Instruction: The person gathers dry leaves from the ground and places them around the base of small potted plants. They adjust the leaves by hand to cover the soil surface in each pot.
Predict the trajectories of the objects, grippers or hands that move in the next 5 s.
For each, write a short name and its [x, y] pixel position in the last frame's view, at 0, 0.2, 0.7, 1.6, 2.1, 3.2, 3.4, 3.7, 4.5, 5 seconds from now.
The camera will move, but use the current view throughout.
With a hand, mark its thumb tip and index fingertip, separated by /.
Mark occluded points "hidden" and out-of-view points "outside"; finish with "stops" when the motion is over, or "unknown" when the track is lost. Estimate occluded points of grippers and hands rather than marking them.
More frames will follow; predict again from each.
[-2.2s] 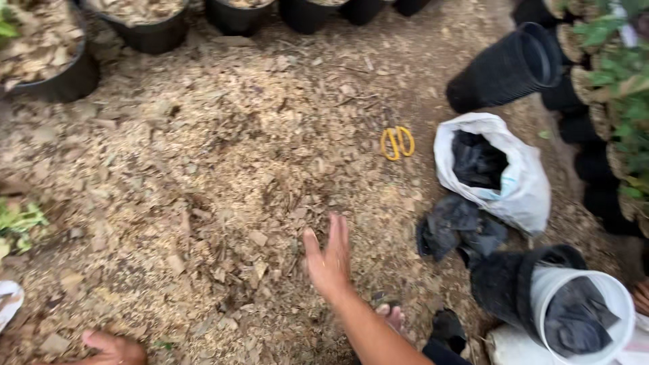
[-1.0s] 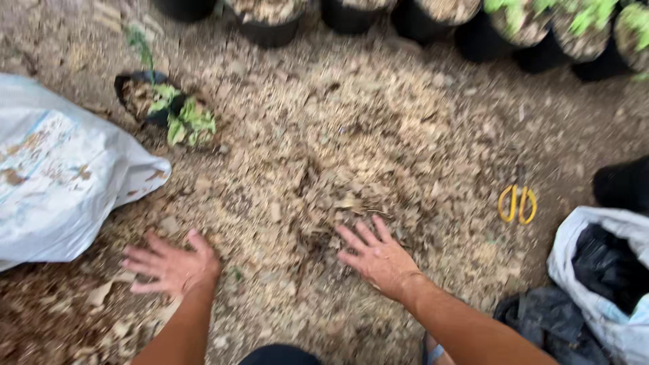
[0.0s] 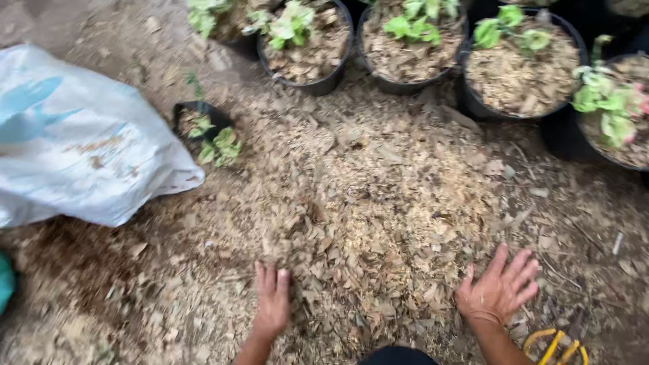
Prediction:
pile of dry leaves and rice husks: [355, 233] [357, 236] [362, 238] [338, 251] [348, 239] [329, 244] [334, 249] [326, 244] [325, 243] [330, 248]
left hand: [273, 284]/[255, 273] [258, 316]/[232, 318] [298, 307]/[268, 326] [310, 330]/[305, 306] [266, 271]/[254, 243] [321, 256]/[329, 222] [310, 243]/[325, 225] [314, 237]/[312, 202] [313, 237]/[313, 211] [320, 231]/[333, 220]
right hand: [469, 270]/[506, 248] [472, 271]/[509, 255] [469, 262]/[497, 249] [458, 280]/[492, 261] [476, 279]/[510, 258] [339, 255]/[337, 251] [348, 251]/[360, 229] [341, 250]/[359, 214] [338, 240]/[347, 217] [345, 230]/[351, 227]

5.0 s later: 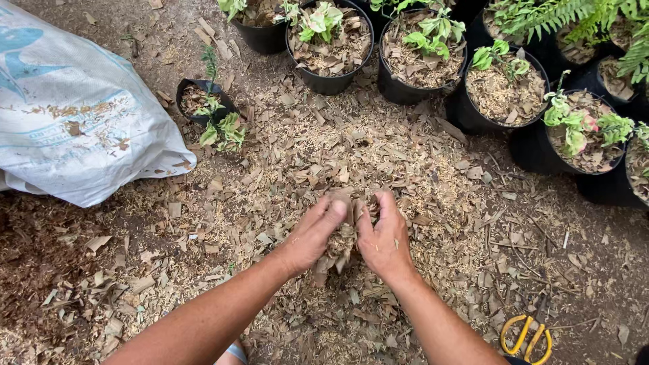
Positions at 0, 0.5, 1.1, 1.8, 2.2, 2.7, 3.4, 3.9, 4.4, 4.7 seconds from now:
pile of dry leaves and rice husks: [347, 225] [354, 222] [353, 218] [354, 219] [355, 234] [333, 212] [343, 216] [361, 218] [334, 206] [309, 198]
left hand: [341, 207]/[348, 198] [342, 215]/[347, 202] [349, 212]/[343, 206] [355, 196]/[345, 199] [355, 221]/[351, 215] [307, 213]/[292, 186] [343, 206]/[343, 221] [358, 216]/[355, 209] [317, 214]/[307, 200] [287, 207]/[274, 202]
right hand: [363, 206]/[366, 204] [366, 206]/[356, 210] [376, 197]/[366, 215] [377, 200]/[365, 192] [373, 223]/[356, 222] [356, 184]/[377, 165] [351, 212]/[359, 192] [377, 206]/[364, 214] [348, 171]/[365, 166] [330, 199]/[326, 170]

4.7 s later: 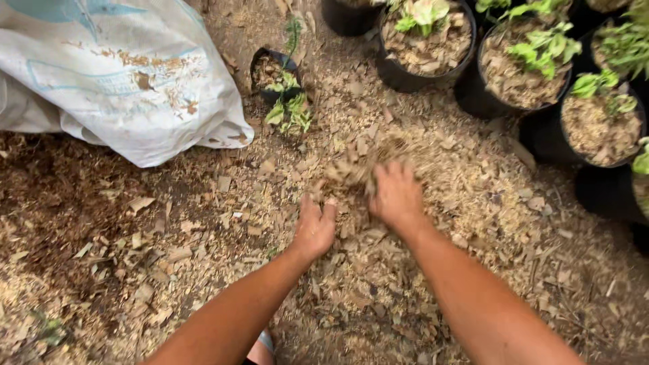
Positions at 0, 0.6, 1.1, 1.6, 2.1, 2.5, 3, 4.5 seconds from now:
pile of dry leaves and rice husks: [355, 198] [403, 237] [427, 222] [429, 227] [414, 224] [396, 230] [374, 247] [422, 237]
left hand: [333, 203]/[315, 194] [401, 214]/[368, 208] [421, 222]/[416, 199] [414, 209]/[404, 199] [413, 204]/[407, 192] [346, 211]/[337, 200] [326, 230]/[307, 211] [398, 229]/[396, 215]
right hand: [378, 203]/[378, 172] [417, 228]/[433, 183] [438, 210]/[432, 209] [459, 218]/[449, 210] [421, 224]/[423, 209] [425, 225]/[443, 205] [406, 222]/[424, 200] [474, 242]/[453, 225]

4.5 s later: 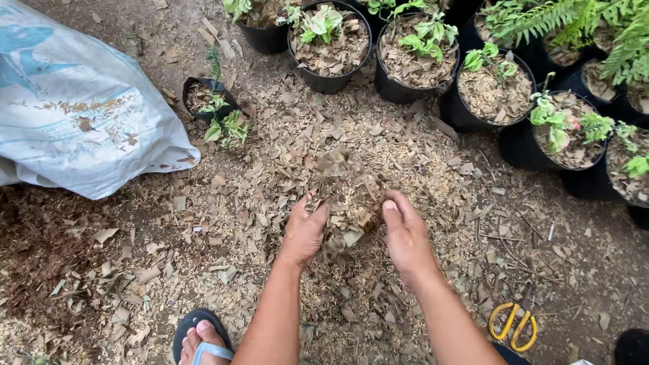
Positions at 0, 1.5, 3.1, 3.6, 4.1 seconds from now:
pile of dry leaves and rice husks: [350, 211] [490, 237] [513, 213] [498, 253] [498, 253]
stack of black plastic pots: [633, 349] [633, 349] [633, 349] [645, 287] outside
left hand: [331, 208]/[332, 199] [381, 229]/[376, 219] [385, 252]/[352, 204] [398, 260]/[366, 210] [371, 261]/[347, 222]
right hand: [385, 204]/[376, 196] [405, 214]/[389, 214] [615, 281]/[622, 286] unknown

